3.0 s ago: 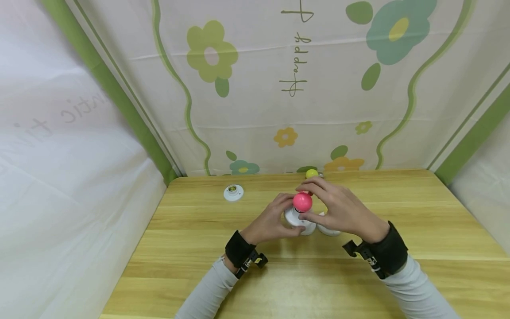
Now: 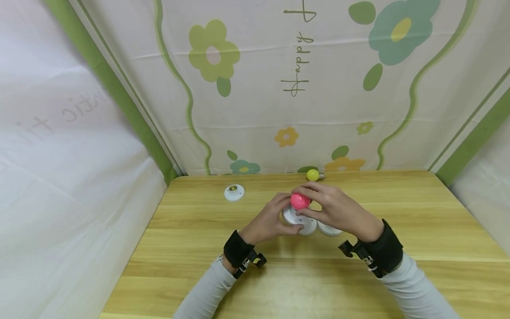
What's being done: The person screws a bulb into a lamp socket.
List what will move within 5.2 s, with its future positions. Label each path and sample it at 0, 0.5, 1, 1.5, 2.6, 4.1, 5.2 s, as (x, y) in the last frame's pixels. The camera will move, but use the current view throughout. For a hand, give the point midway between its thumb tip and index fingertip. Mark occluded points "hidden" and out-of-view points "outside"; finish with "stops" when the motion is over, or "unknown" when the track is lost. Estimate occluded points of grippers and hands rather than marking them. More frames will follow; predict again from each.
pink light bulb: (300, 201) (301, 200) (293, 201) (281, 206) (277, 213) stops
white round lamp socket: (294, 216) (295, 216) (288, 216) (278, 219) (278, 224) stops
left hand: (304, 216) (305, 215) (297, 216) (284, 218) (281, 223) (238, 190) (235, 194)
right hand: (297, 206) (298, 206) (292, 206) (280, 210) (276, 216) (318, 174) (319, 176)

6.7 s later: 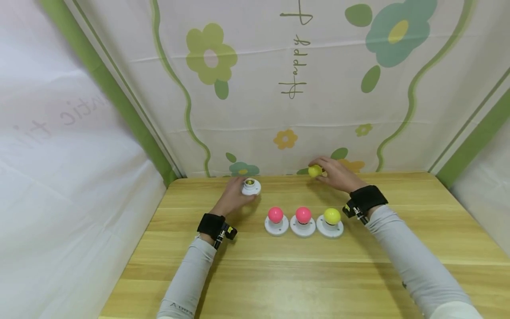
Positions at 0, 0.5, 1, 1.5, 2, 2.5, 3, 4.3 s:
yellow light bulb: (315, 171) (311, 170) (306, 171) (306, 169) (304, 171) (301, 174) (298, 177) (296, 190)
white round lamp socket: (251, 187) (258, 185) (265, 187) (272, 188) (276, 191) (282, 195) (290, 200) (292, 206)
left hand: (252, 188) (261, 188) (267, 189) (275, 192) (278, 194) (285, 198) (294, 203) (300, 206)
right hand: (314, 173) (309, 173) (306, 173) (304, 172) (301, 174) (299, 176) (296, 181) (295, 193)

